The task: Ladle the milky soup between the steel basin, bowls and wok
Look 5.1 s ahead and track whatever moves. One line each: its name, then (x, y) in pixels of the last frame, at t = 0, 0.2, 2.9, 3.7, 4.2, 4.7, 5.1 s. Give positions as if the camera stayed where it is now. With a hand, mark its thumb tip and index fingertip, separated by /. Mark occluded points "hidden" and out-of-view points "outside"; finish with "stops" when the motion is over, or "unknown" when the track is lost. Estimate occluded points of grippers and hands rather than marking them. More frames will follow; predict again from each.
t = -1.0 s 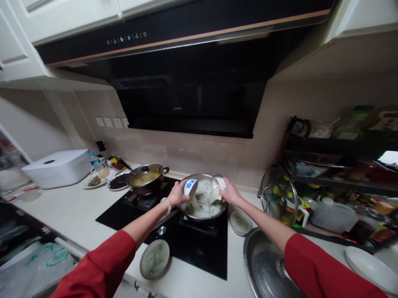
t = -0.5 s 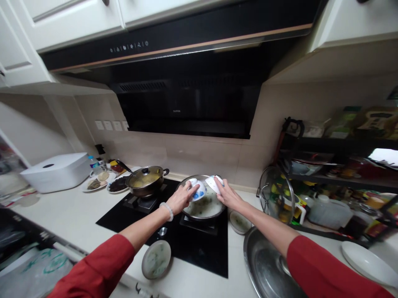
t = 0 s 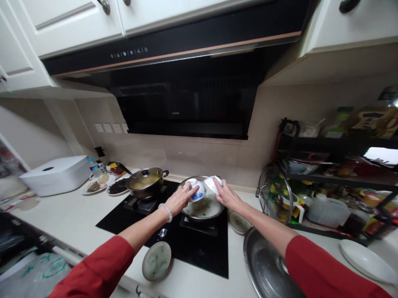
blue-patterned small bowl: (197, 190) (192, 188) (325, 243) (325, 243) (325, 243) hidden hidden
plain white small bowl: (213, 185) (216, 187) (367, 258) (367, 258) (367, 258) hidden hidden
dark-rimmed white bowl: (157, 261) (157, 261) (157, 261) (157, 260) (156, 261) (164, 259) (181, 244)
dark-rimmed white bowl: (239, 222) (239, 222) (239, 222) (240, 221) (239, 215) (244, 206) (242, 197)
left hand: (182, 202)/(198, 187) (188, 199)/(189, 180) (284, 245)/(287, 248) (156, 276)/(155, 272) (153, 270)/(152, 269) (161, 266)/(157, 264) (173, 247)/(171, 243)
right hand: (218, 195)/(213, 179) (217, 191)/(221, 177) unknown

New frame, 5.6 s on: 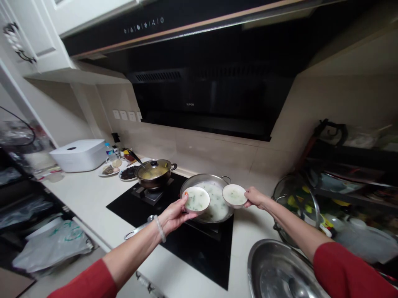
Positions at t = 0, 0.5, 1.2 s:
dark-rimmed white bowl: (196, 199) (193, 190) (203, 184)
dark-rimmed white bowl: (235, 195) (224, 193) (221, 177)
left hand: (188, 194)/(191, 197) (197, 185)/(190, 182) (200, 197)/(207, 182)
right hand: (238, 193)/(239, 196) (227, 191)/(230, 191) (233, 182)/(227, 171)

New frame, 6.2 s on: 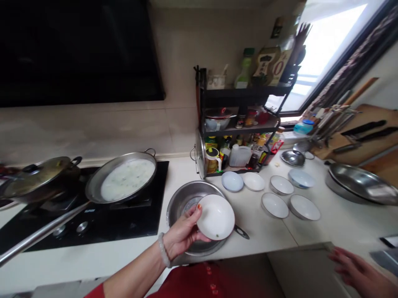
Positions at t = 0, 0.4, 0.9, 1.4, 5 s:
dark-rimmed white bowl: (215, 217) (261, 234) (278, 237) (259, 220) (247, 203)
left hand: (204, 206)/(206, 206) (249, 216)/(248, 221) (249, 208)/(249, 217) (192, 211)/(198, 213) (137, 243)/(130, 247)
right hand: (334, 243)/(330, 245) (289, 261)/(269, 249) (295, 251)/(290, 250) (271, 230)/(271, 232) unknown

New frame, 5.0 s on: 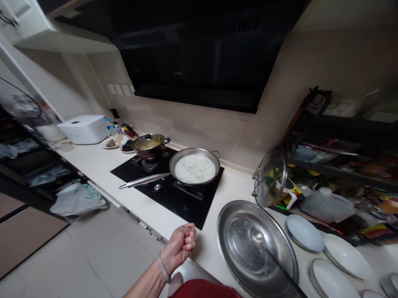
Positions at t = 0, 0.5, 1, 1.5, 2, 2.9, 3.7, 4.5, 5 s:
wide steel basin: (256, 249) (256, 249) (252, 248) (234, 222) stops
long-handled steel ladle: (277, 264) (277, 264) (277, 264) (277, 264) (277, 264) (248, 208) (216, 177) (209, 181) (213, 180)
left hand: (194, 227)/(189, 228) (185, 228)/(180, 228) (190, 216)/(191, 226) (180, 212)/(181, 219) (165, 214)/(165, 219) (171, 217)/(172, 223) (149, 200)/(149, 202) (148, 178)/(150, 183) (151, 178)/(160, 178)

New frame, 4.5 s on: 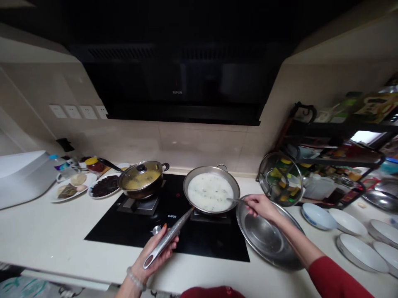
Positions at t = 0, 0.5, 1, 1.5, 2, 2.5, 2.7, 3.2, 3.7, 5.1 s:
wide steel basin: (272, 232) (272, 232) (272, 232) (268, 230) stops
long-handled steel ladle: (236, 200) (239, 197) (237, 192) (242, 191) (243, 188) (239, 191) (239, 191) (241, 194) (252, 192) (242, 194)
left hand: (169, 227)/(176, 233) (174, 224)/(184, 218) (232, 259)/(235, 258) (261, 251)/(256, 251) (236, 220)/(238, 225) (218, 236)/(225, 242) (210, 244)/(214, 247) (203, 249)/(207, 250) (206, 247)/(208, 248) (203, 255)/(206, 256)
right hand: (245, 201)/(244, 203) (244, 197)/(242, 198) (245, 194)/(243, 193) (247, 193)/(245, 192) (249, 192)/(245, 190) (246, 195)/(242, 194) (247, 196)/(242, 195) (253, 197)/(249, 197) (265, 198)/(260, 196) (252, 201)/(245, 198)

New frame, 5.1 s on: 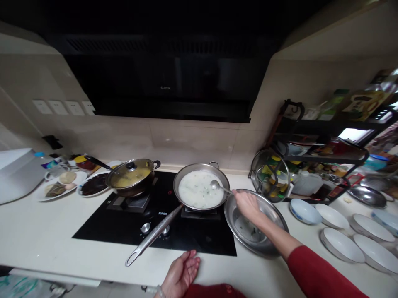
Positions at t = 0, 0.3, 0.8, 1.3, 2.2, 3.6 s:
long-handled steel ladle: (228, 191) (223, 193) (228, 192) (264, 210) (233, 192) (263, 206)
left hand: (191, 250)/(194, 251) (188, 252)/(190, 254) (191, 249)/(193, 250) (192, 247)/(195, 247) (167, 214)/(172, 213) (170, 229)/(175, 213)
right hand: (240, 197)/(233, 194) (236, 196)/(233, 195) (244, 195)/(240, 194) (283, 218)/(279, 220) (248, 201)/(244, 197) (282, 213)/(279, 214)

